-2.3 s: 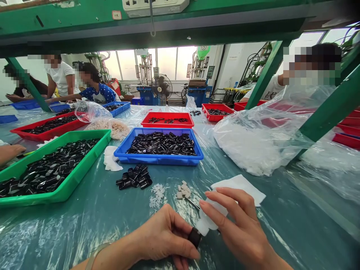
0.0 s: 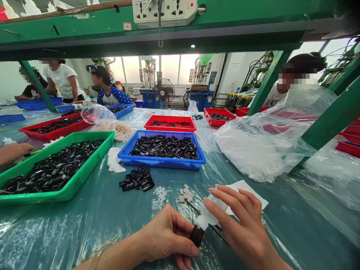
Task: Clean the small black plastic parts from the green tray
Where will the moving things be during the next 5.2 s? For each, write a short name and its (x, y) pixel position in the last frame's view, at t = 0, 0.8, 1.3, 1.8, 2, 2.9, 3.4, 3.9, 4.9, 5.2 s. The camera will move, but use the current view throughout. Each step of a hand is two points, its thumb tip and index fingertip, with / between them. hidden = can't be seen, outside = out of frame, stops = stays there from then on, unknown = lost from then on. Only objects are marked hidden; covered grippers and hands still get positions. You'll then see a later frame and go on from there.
translucent white squeeze bottle: (211, 211) (212, 212) (212, 213) (211, 214) (212, 216) (212, 212) (213, 191) (211, 190) (216, 201) (213, 210)
small black plastic part: (197, 235) (197, 237) (197, 237) (198, 240) (198, 241) (197, 236) (185, 206) (180, 197) (191, 225) (194, 228)
left hand: (201, 253)/(199, 252) (202, 256)/(200, 255) (202, 256)/(200, 255) (204, 257)/(201, 258) (204, 259)/(202, 259) (204, 254)/(201, 253) (195, 218)/(194, 217) (188, 204)/(189, 207) (197, 239)/(202, 225) (200, 243)/(201, 241)
right hand: (224, 206)/(205, 204) (225, 207)/(205, 205) (225, 207)/(207, 206) (224, 210)/(205, 207) (227, 210)/(207, 208) (225, 205)/(206, 203) (210, 194)/(209, 185) (208, 193)/(210, 183) (225, 199)/(212, 190) (226, 206)/(208, 203)

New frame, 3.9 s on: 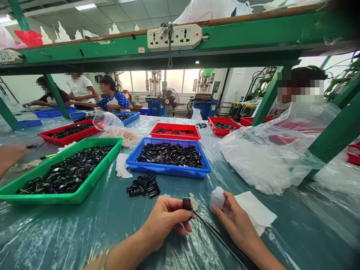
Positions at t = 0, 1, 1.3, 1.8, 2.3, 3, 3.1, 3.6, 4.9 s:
translucent white squeeze bottle: (217, 200) (222, 210) (219, 219) (220, 222) (220, 223) (219, 221) (217, 217) (216, 204) (216, 202)
small black plastic part: (187, 205) (198, 234) (200, 237) (201, 238) (201, 240) (202, 241) (201, 240) (202, 244) (194, 224)
left hand: (194, 212)/(195, 215) (204, 248)/(208, 234) (207, 252)/(208, 251) (209, 253)/(202, 258) (208, 256)/(201, 259) (208, 256)/(204, 258) (208, 255)/(204, 256) (209, 263)/(210, 260) (196, 233)/(202, 236)
right hand: (214, 203)/(216, 192) (231, 209)/(218, 200) (232, 216)/(214, 212) (235, 226)/(214, 218) (236, 220)/(214, 218) (235, 218)/(213, 214) (234, 215)/(212, 207) (214, 205)/(210, 200) (202, 222)/(192, 222)

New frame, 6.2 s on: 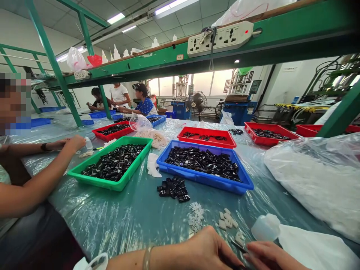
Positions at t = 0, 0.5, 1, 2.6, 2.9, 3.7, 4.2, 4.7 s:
small black plastic part: hidden hidden (240, 267) (214, 210) (209, 204) (223, 229) (240, 265) (238, 265)
left hand: outside outside outside (222, 224)/(219, 225) (217, 212)/(214, 214) (229, 239)/(231, 241) outside outside

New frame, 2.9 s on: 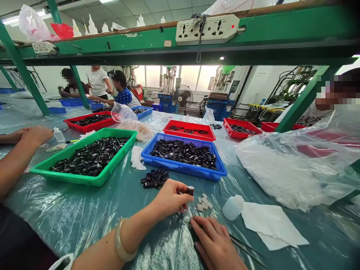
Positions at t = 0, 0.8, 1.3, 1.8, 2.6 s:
small black plastic part: (190, 191) (200, 211) (212, 238) stops
left hand: (196, 198)/(194, 199) (205, 219)/(206, 220) (212, 249)/(213, 253) (211, 248)/(211, 253) (213, 248)/(206, 251)

